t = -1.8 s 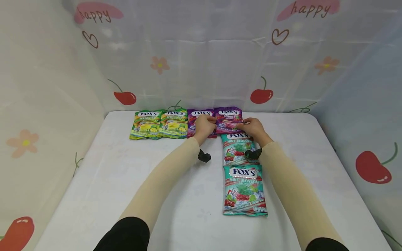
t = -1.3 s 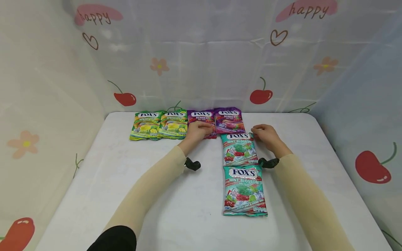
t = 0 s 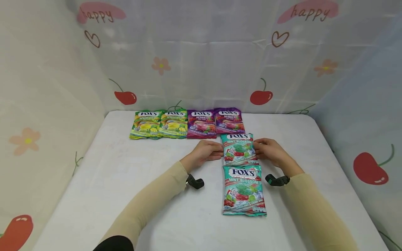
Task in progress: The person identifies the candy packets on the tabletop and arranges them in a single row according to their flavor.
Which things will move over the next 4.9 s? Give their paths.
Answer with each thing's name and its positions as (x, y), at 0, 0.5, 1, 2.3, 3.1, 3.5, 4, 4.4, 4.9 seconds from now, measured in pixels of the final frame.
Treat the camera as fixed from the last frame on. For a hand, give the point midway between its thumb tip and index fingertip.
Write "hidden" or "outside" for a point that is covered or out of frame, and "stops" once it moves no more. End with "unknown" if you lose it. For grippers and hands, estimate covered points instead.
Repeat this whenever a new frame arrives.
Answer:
teal Fox's Mint Blossom candy packet: (239, 149) (239, 149) (239, 149) (243, 137) (251, 126) (259, 120) (262, 117) (259, 120) (257, 123)
left hand: (224, 147) (226, 146) (227, 145) (232, 135) (240, 125) (248, 119) (251, 120) (249, 124) (246, 127)
right hand: (255, 142) (251, 143) (248, 143) (251, 136) (260, 125) (267, 118) (270, 115) (267, 118) (267, 121)

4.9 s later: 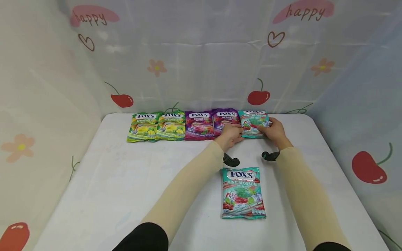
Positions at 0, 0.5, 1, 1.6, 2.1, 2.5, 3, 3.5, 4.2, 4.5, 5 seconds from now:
teal Fox's Mint Blossom candy packet: (242, 193) (242, 193) (242, 193) (242, 193) (242, 193) (242, 193) (242, 193) (242, 193) (241, 191) (242, 189) (244, 185)
left hand: (244, 127) (244, 128) (241, 131) (233, 144) (221, 152) (213, 160) (214, 173) (219, 181) (230, 185) (231, 182) (232, 178)
right hand: (265, 122) (266, 123) (271, 126) (272, 137) (268, 149) (268, 160) (266, 172) (263, 179) (254, 179) stops

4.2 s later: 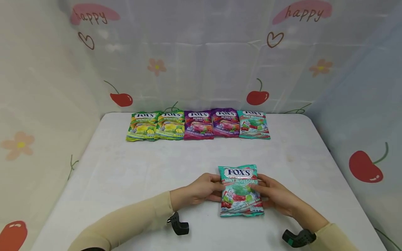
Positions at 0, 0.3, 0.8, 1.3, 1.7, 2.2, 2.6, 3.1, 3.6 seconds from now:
teal Fox's Mint Blossom candy packet: (240, 190) (241, 188) (242, 184) (250, 168) (259, 156) (272, 143) (281, 133) (284, 125) (284, 124)
left hand: (229, 184) (230, 181) (231, 177) (240, 162) (249, 151) (260, 140) (268, 139) (271, 138) (275, 139)
right hand: (252, 178) (251, 179) (251, 178) (259, 168) (270, 156) (281, 143) (289, 132) (292, 124) (292, 122)

